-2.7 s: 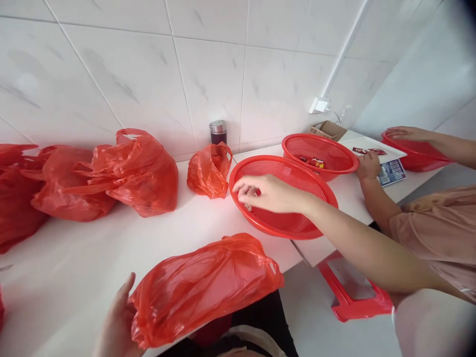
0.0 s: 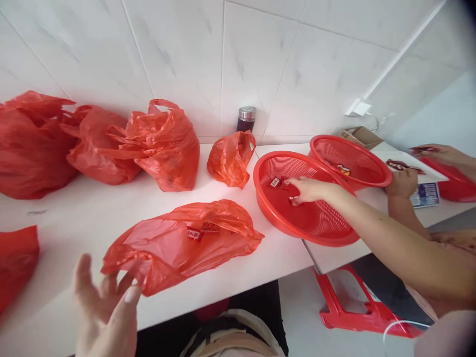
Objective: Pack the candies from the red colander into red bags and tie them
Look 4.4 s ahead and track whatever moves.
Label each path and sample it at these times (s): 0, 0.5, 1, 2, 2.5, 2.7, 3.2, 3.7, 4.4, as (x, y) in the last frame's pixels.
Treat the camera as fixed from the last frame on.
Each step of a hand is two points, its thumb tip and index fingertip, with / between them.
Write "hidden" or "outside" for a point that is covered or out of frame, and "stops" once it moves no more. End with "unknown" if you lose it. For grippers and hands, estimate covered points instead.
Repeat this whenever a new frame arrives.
red plastic bag: (182, 246) (182, 246) (202, 238) (174, 262) (161, 239) (175, 230) (157, 220) (164, 235) (172, 227)
handful of red and white candies: (286, 189) (282, 184) (275, 174) (201, 236) hidden hidden hidden hidden hidden

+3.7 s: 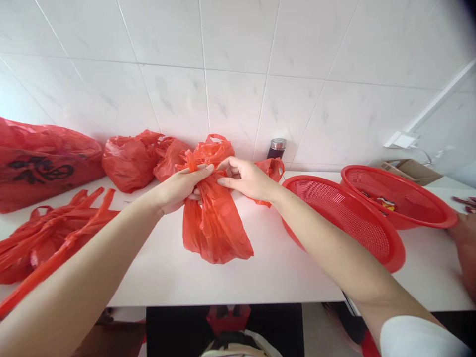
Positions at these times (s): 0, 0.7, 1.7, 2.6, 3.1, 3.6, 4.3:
red plastic bag: (216, 223) (217, 221) (207, 223) (212, 230) (214, 232) (214, 236) (215, 240)
left hand: (216, 167)/(211, 184) (194, 191)/(210, 180) (175, 223)/(186, 229) (208, 220)/(209, 217) (206, 221)/(203, 231) (205, 233)/(205, 232) (193, 233)/(203, 232)
right hand: (219, 177)/(217, 174) (214, 183)/(205, 177) (240, 183)/(241, 186) (220, 210)/(219, 206) (227, 207)/(224, 207) (222, 220)/(220, 218) (246, 192)/(234, 206)

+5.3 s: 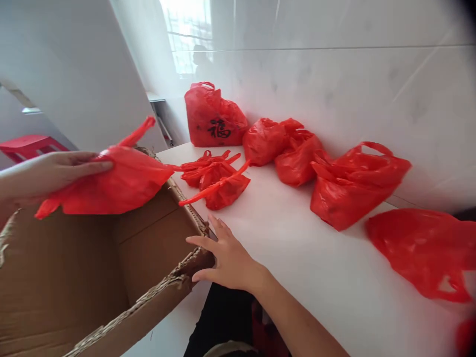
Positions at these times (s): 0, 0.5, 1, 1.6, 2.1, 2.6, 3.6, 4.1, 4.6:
red plastic bag: (115, 181) (138, 186) (154, 189) hidden hidden hidden hidden hidden hidden
tied red plastic bag: (225, 186) (225, 186) (225, 186) (185, 166) (148, 212) (155, 201) hidden hidden hidden
tied red plastic bag: (208, 175) (208, 175) (208, 175) (208, 175) (208, 175) (208, 175) (172, 197) (159, 205) (155, 204)
right hand: (193, 282)/(189, 242) (204, 265)/(196, 258) (196, 266)/(193, 253) (196, 268)/(195, 254) (197, 266)/(194, 253) (197, 265)/(194, 253) (199, 266)/(194, 254) (206, 257)/(205, 227) (193, 265)/(192, 250)

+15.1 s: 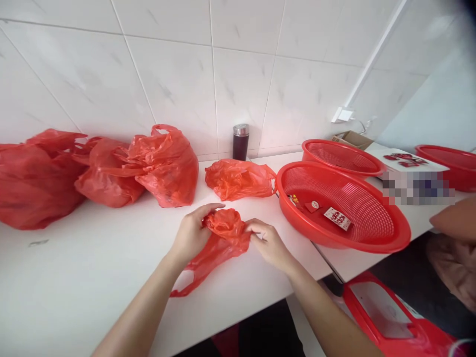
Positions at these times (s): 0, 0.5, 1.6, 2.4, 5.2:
red plastic bag: (221, 238) (214, 250) (213, 227) (229, 246) (235, 240)
handful of assorted wrapped candies: (318, 209) (318, 209) (318, 209) (300, 201) (229, 237)
left hand: (206, 225)/(219, 202) (194, 221)/(199, 213) (195, 217)/(186, 210) (201, 227)/(206, 213) (191, 210)/(183, 224)
right hand: (254, 234)/(244, 237) (231, 245)/(217, 246) (246, 234)/(240, 205) (299, 198)/(293, 188) (259, 181)/(258, 185)

